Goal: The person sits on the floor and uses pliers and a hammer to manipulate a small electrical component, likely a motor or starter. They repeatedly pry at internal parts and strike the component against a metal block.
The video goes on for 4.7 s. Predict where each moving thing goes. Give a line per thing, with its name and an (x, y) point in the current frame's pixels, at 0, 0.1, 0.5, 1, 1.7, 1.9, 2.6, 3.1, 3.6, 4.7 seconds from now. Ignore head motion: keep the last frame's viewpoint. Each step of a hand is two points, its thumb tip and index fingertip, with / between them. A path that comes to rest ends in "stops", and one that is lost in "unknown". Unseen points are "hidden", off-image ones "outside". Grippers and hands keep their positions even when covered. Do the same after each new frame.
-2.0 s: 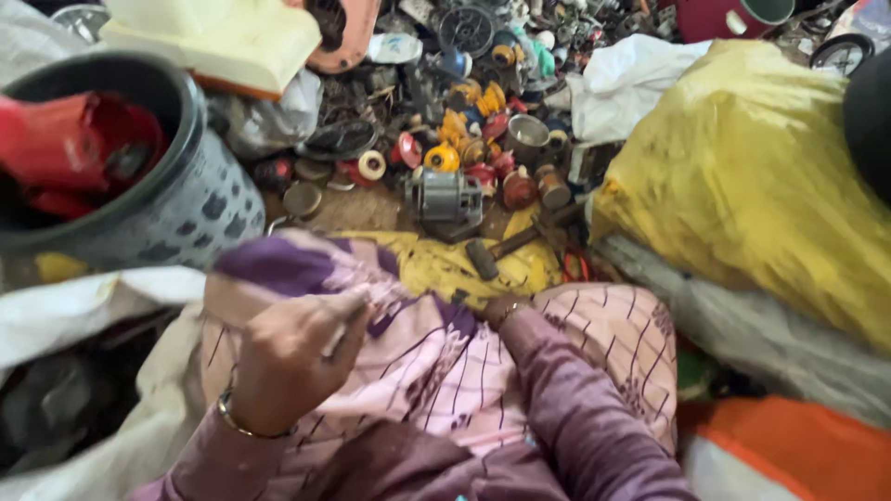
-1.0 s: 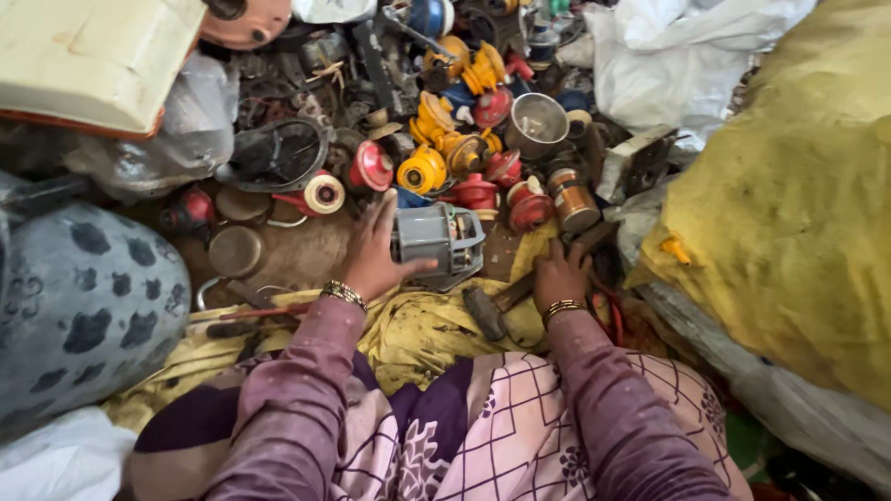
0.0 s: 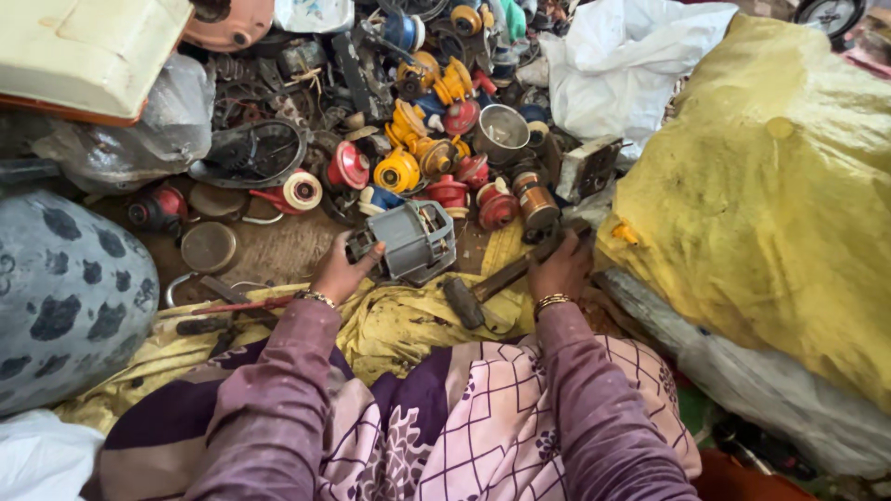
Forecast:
hammer with wooden handle: (498, 283) (498, 283) (498, 283) (498, 281) (500, 250) (587, 213) (521, 239) (481, 242) (669, 232) (477, 240)
left hand: (382, 249)/(355, 232) (382, 250)/(353, 234) (373, 241)/(352, 240) (358, 232)/(352, 260) (350, 235)/(348, 249) (349, 232)/(345, 250) (382, 275)/(350, 223) (384, 289)/(348, 225) (377, 277)/(341, 205) (374, 273)/(337, 207)
right hand: (531, 257)/(570, 229) (534, 255)/(568, 232) (560, 265)/(580, 246) (508, 264)/(507, 254) (504, 271)/(527, 250) (546, 260)/(551, 260) (507, 269)/(506, 277) (471, 280)/(482, 281) (617, 265)/(590, 269) (486, 257)/(496, 272)

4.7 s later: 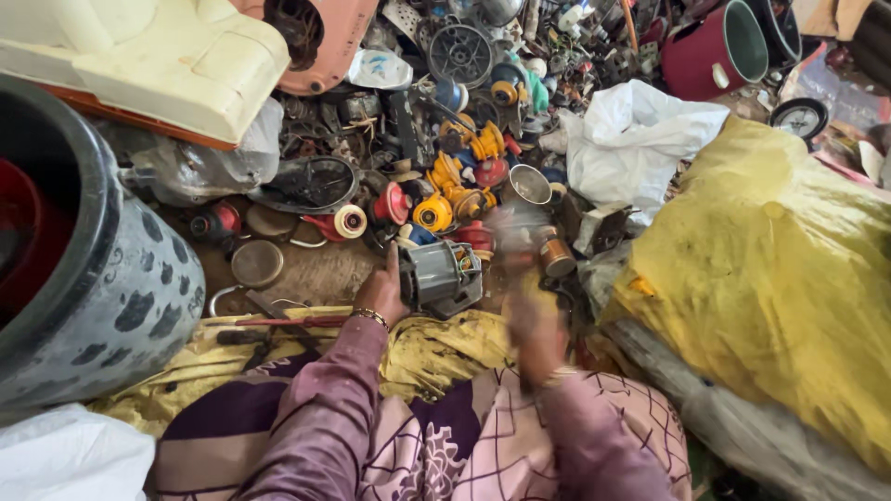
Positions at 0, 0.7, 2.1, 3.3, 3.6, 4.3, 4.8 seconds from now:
hammer with wooden handle: (521, 278) (601, 264) (554, 312) (544, 347) (547, 336) (490, 290) (687, 283)
left hand: (407, 302)/(384, 238) (403, 306)/(389, 242) (410, 309)/(395, 243) (412, 312)/(380, 241) (390, 298)/(380, 266) stops
right hand: (520, 296)/(524, 311) (544, 283)/(535, 290) (539, 319)/(540, 336) (535, 326)/(538, 335) (535, 321)/(539, 331) (485, 310)/(491, 324) (596, 312)/(582, 291)

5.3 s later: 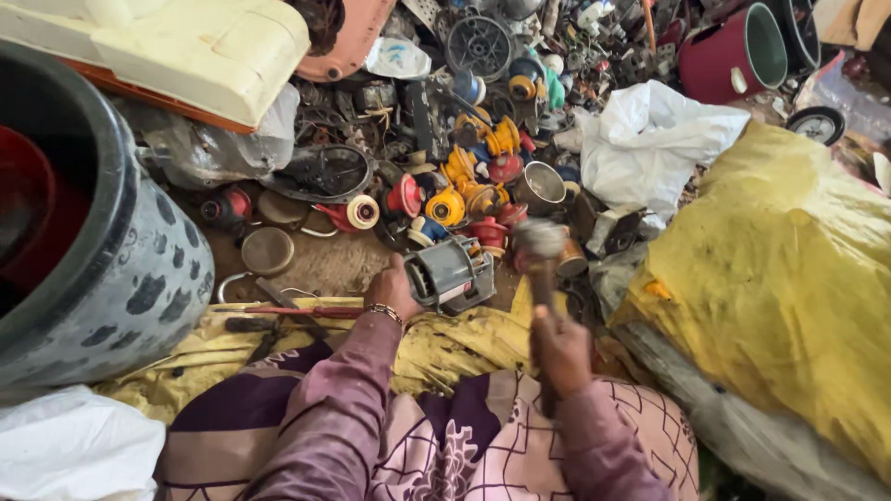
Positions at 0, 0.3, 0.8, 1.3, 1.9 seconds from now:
gray electric motor: (448, 274) (445, 278) (441, 275) (459, 280) (468, 279)
hammer with wooden handle: (543, 289) (757, 297) (516, 296) (509, 351) (513, 357)
left hand: (425, 302)/(397, 264) (428, 300)/(397, 265) (420, 304)/(391, 261) (447, 326)/(419, 233) (460, 309)/(439, 253)
right hand: (540, 311)/(535, 329) (681, 314)/(629, 301) (519, 307)/(512, 336) (497, 345)/(511, 358) (487, 346)/(491, 350)

